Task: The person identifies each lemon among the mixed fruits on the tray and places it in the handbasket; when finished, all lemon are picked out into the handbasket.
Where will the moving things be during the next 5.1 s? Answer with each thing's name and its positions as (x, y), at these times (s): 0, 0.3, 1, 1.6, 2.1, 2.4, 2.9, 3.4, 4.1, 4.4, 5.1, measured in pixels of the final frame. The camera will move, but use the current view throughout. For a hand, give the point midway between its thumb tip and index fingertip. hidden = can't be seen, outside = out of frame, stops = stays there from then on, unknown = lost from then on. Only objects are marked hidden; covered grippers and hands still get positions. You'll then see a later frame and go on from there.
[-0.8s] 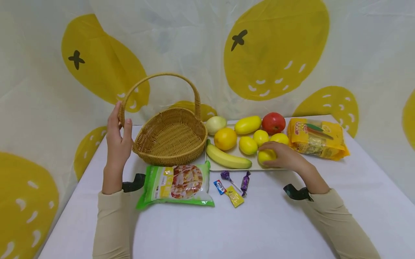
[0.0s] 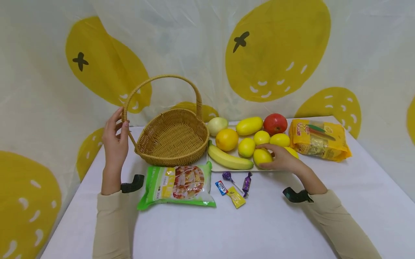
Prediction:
yellow lemon: (263, 158) (265, 157) (243, 141) (198, 132) (187, 139) (186, 143) (187, 144) (190, 142) stops
right hand: (262, 157) (265, 156) (243, 140) (201, 132) (189, 139) (189, 145) (189, 145) (205, 144) (245, 141) (246, 152) (247, 152)

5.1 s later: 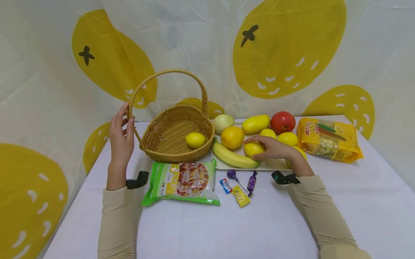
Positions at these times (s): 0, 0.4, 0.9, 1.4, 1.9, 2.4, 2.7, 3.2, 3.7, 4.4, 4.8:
yellow lemon: (254, 149) (255, 146) (253, 140) (224, 138) (191, 136) (187, 142) stops
right hand: (252, 151) (253, 147) (252, 140) (223, 139) (190, 136) (185, 145) (187, 146) (190, 143) (213, 134) (251, 132) (263, 132)

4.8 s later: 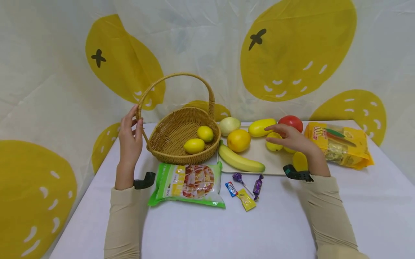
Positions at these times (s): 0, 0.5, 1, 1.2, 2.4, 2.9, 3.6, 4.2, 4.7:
yellow lemon: (274, 142) (267, 144) (262, 148) (261, 148) (219, 134) (205, 135) (198, 146) stops
right hand: (270, 136) (266, 142) (262, 148) (261, 148) (221, 134) (204, 136) (205, 143) (211, 141) (241, 147)

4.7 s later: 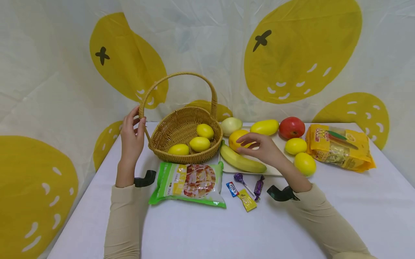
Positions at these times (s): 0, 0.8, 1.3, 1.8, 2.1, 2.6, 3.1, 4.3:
yellow lemon: (296, 146) (296, 146) (295, 146) (283, 155) (281, 155) (266, 140) (227, 135) (199, 146)
right hand: (243, 146) (289, 142) (291, 145) (283, 154) (281, 154) (268, 141) (229, 135) (199, 145)

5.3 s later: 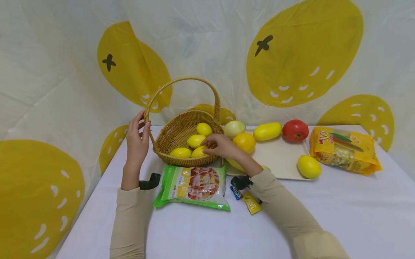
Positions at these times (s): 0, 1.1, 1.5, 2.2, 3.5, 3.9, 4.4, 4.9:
yellow lemon: (309, 167) (309, 167) (309, 167) (308, 166) (292, 157) (272, 139) (235, 136) (217, 129)
right hand: (206, 149) (260, 160) (286, 156) (310, 162) (293, 156) (273, 140) (236, 134) (217, 128)

